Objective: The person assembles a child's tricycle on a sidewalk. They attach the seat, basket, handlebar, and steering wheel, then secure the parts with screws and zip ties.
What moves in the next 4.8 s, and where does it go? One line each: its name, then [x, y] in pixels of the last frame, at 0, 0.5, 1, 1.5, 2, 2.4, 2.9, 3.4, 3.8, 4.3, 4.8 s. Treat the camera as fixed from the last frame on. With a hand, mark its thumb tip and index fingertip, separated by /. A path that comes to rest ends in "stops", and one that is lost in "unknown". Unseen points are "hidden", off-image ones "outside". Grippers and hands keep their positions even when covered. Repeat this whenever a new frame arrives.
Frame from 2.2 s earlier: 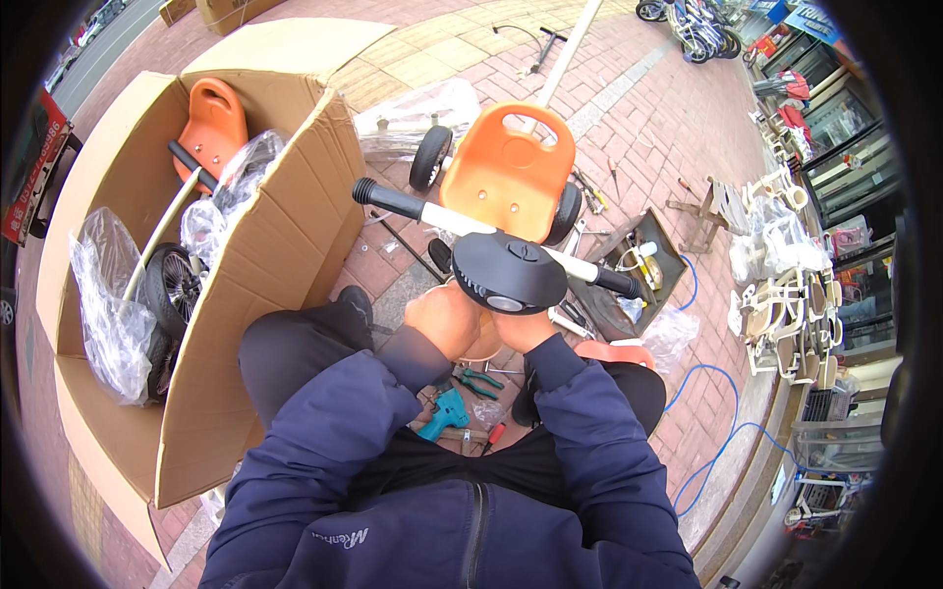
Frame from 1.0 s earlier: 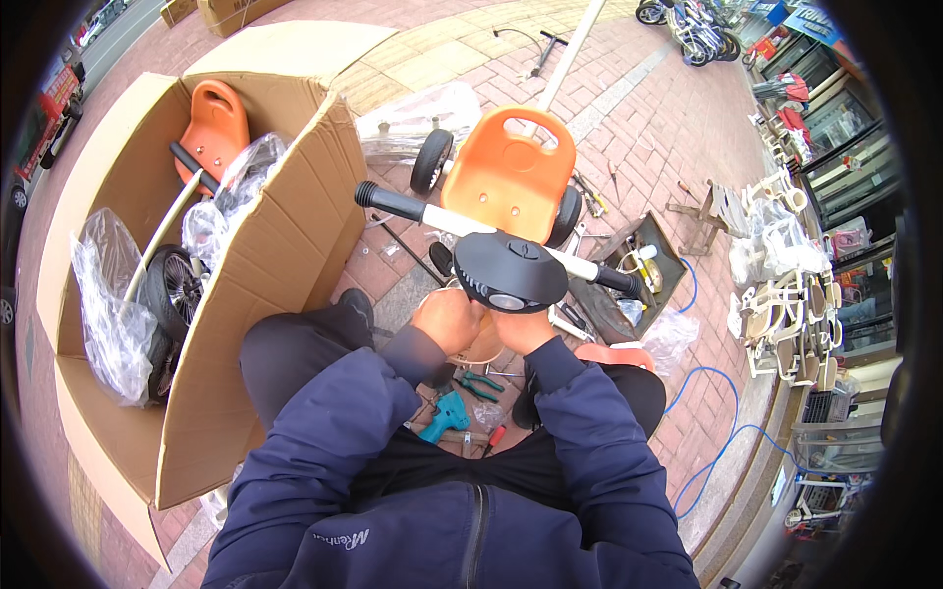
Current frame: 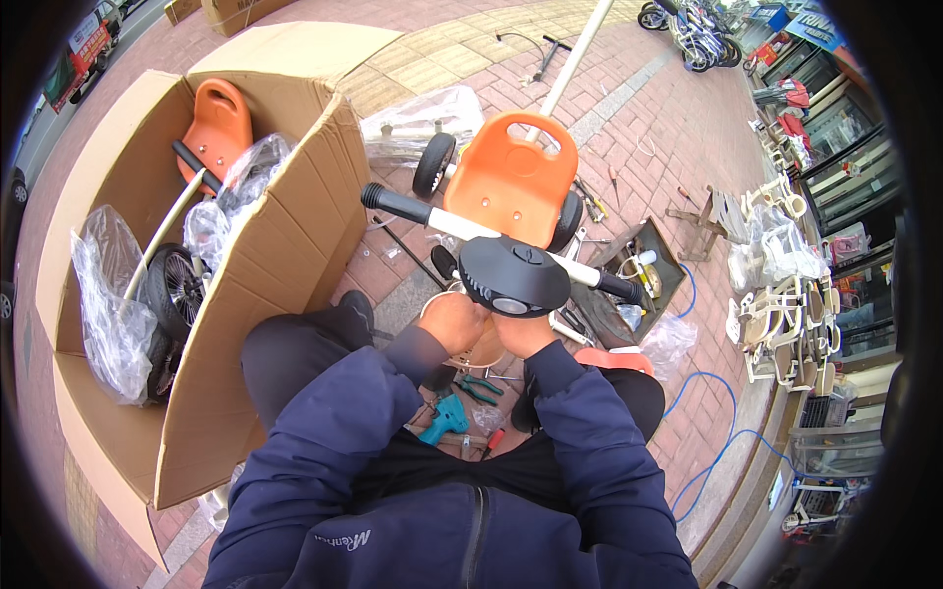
peach plastic basket: [479, 349] [479, 349] [473, 348] [470, 341] [456, 331] [467, 335] [466, 334] [462, 337] [452, 339] [452, 340] [462, 336]
left hand: [484, 310]/[471, 315] [481, 311]/[471, 311] [482, 304]/[484, 327] [473, 296]/[459, 297] [465, 253]/[462, 260] [455, 297]/[449, 288] [458, 296]/[464, 287] [462, 302]/[458, 291] [449, 284]/[449, 272] [449, 285]/[449, 276] [462, 285]/[454, 280]
right hand: [491, 303]/[485, 286] [488, 305]/[484, 286] [486, 305]/[482, 287] [493, 308]/[489, 287] [473, 310]/[490, 313] [482, 292]/[493, 285] [492, 317]/[499, 308] [469, 301]/[480, 296] [477, 291]/[484, 272] [473, 284]/[483, 267] [477, 304]/[473, 300]

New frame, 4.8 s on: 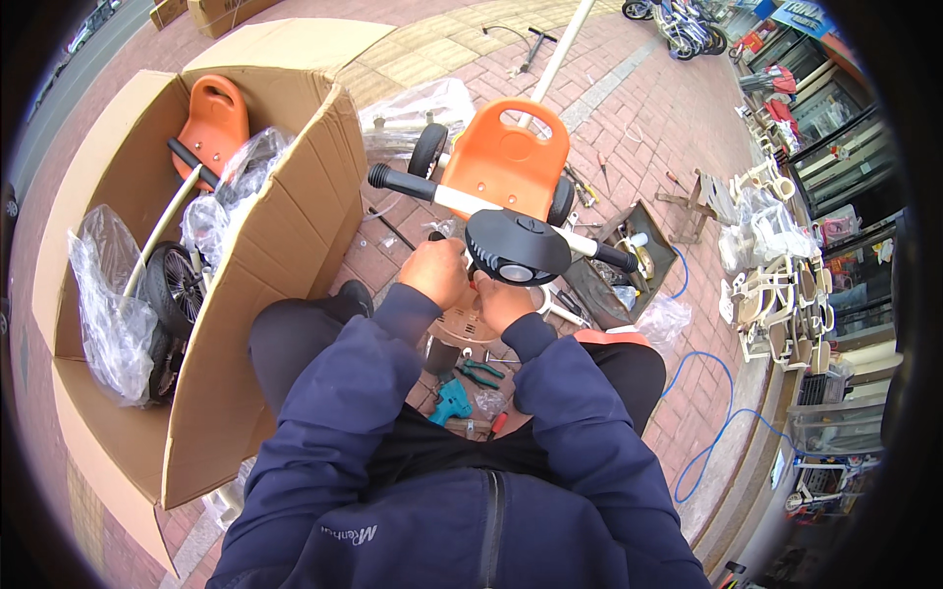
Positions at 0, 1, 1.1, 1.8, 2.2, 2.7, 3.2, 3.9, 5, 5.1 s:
left hand: [462, 267]/[454, 262] [472, 261]/[489, 285] [469, 260]/[492, 285] [460, 262]/[479, 271] [473, 289]/[471, 292] [461, 253]/[493, 266] [454, 266]/[472, 274] [461, 280]/[468, 280] [475, 281]/[471, 287] [479, 296]/[472, 296]
right hand: [477, 285]/[473, 282] [477, 276]/[484, 266] [480, 275]/[485, 260] [467, 280]/[472, 272] [473, 298]/[477, 294] [465, 272]/[471, 267] [465, 282]/[468, 277] [472, 276]/[472, 271] stops

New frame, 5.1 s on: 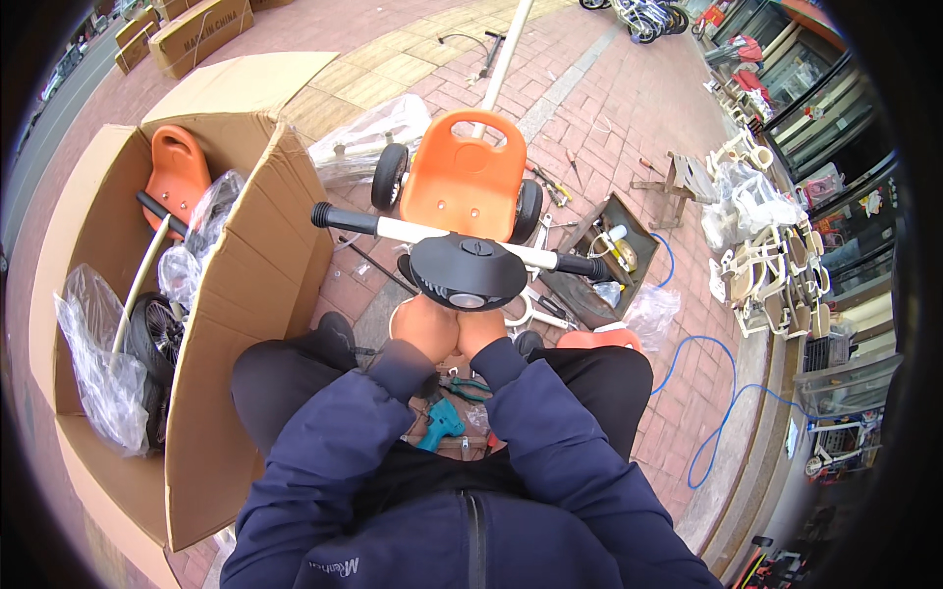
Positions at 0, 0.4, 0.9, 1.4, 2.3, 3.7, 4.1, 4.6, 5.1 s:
orange and white tricycle: [461, 227] [461, 223] [463, 225] [460, 222] [458, 230] [459, 234] [460, 234] [456, 233] [443, 249]
left hand: [451, 316]/[445, 316] [431, 295]/[454, 306] [421, 287]/[442, 296] [428, 295]/[434, 296] [414, 253]/[424, 244] [423, 306]/[425, 304] [420, 308]/[414, 304] [428, 307]/[427, 295] [426, 320]/[426, 291]
right hand: [449, 310]/[448, 293] [437, 292]/[441, 285] [432, 299]/[433, 295] [441, 317]/[444, 309] [488, 325]/[492, 322] [487, 334]/[491, 334] [484, 330]/[490, 331] [567, 309]/[563, 301] [545, 453]/[544, 461]

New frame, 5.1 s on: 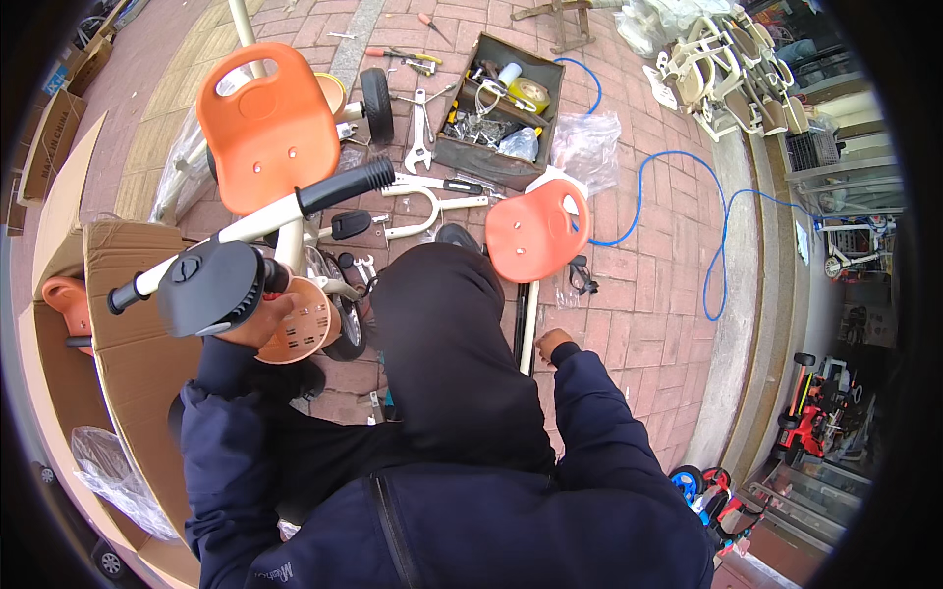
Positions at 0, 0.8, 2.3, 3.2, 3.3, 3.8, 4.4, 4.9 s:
orange and white tricycle: [280, 214] [256, 213] [194, 246] [246, 204] [241, 206] [255, 199] [251, 204] [210, 195]
peach plastic basket: [292, 321] [284, 327] [291, 322] [291, 322] [291, 322] [291, 322] [291, 322] [230, 323]
black ribbed steering rod: [519, 321] [506, 335] [244, 361] [205, 543] [196, 542] [149, 480] [99, 371] [113, 229]
large open cardboard box: [118, 368] [118, 368] [118, 368] [131, 411] [132, 410] [132, 413] [114, 394] [114, 394]
left hand: [292, 301]/[275, 273] [264, 296]/[253, 281] [330, 417]/[348, 325] [182, 464]/[172, 482] [179, 460]/[170, 479] [118, 437]/[113, 450] [112, 398]/[120, 402] [127, 291]/[140, 277]
right hand: [534, 341]/[537, 347] [513, 358]/[520, 360] [376, 381]/[342, 354] [376, 236]/[372, 194] [363, 241]/[359, 189] [368, 180]/[352, 162] [353, 164]/[316, 182] [244, 206]/[226, 197]

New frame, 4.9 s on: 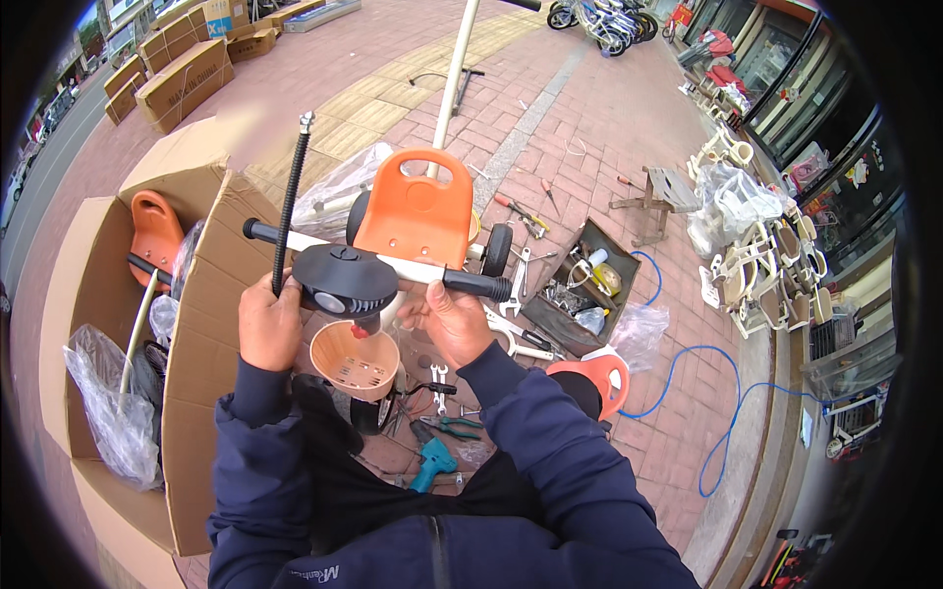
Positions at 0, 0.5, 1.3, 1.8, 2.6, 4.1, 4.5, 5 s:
orange and white tricycle: [398, 259] [388, 275] [370, 269] [361, 268] [380, 287] [415, 269] stops
peach plastic basket: [355, 356] [342, 353] [295, 343] [271, 294] [284, 285] [321, 265] stops
black ribbed steering rod: [287, 221] [257, 256] [190, 252] [157, 240] [256, 273] [484, 333] [460, 380] [431, 323]
left hand: [291, 278]/[302, 275] [279, 287]/[296, 296] [196, 264]/[237, 251] [172, 245]/[201, 223] [251, 218]/[258, 239] [452, 363]/[447, 352] [444, 335]/[447, 320] [359, 304]/[369, 305]
right hand: [435, 284]/[409, 268] [490, 240]/[496, 227] [473, 161]/[473, 166] [464, 203]/[466, 199] [484, 290]/[501, 248] [464, 337]/[463, 346] [448, 382]/[455, 371] [495, 341]/[506, 332]

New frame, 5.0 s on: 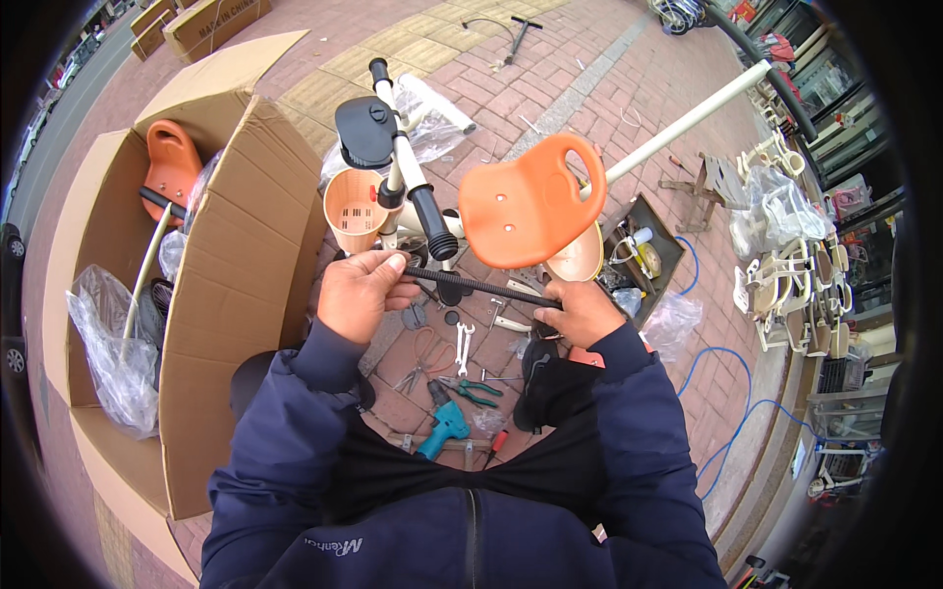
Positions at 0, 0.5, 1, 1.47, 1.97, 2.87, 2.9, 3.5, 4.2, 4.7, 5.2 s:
orange and white tricycle: [461, 224] [461, 224] [461, 224] [461, 224] [461, 224] [461, 224] [461, 224] [450, 212] [447, 208] [435, 198] [448, 208]
peach plastic basket: [357, 208] [357, 208] [357, 208] [357, 208] [357, 208] [357, 208] [357, 208] [344, 203] [340, 200] [333, 188] [342, 191]
black ribbed steering rod: [474, 286] [482, 263] [501, 344] [489, 372] [435, 304] [454, 307] [461, 308] [458, 308] [441, 317] [421, 307] [507, 288]
left hand: [397, 257]/[408, 259] [343, 257]/[353, 271] [485, 337]/[489, 324] [451, 317]/[450, 300] [416, 296]/[408, 287] [426, 281]/[429, 245] [433, 282]/[438, 237] [476, 218]/[484, 243] [473, 207]/[486, 231] [434, 155]/[448, 172] [435, 171]/[436, 177]
right hand: [539, 313]/[551, 305] [604, 268]/[580, 247] [484, 350]/[482, 334] [466, 343]/[470, 331] [448, 313]/[437, 296] [463, 311]/[469, 313] [466, 311]/[471, 313] [438, 267]/[445, 273] [420, 256]/[429, 260] [406, 252]/[420, 256] [501, 298]/[511, 292]

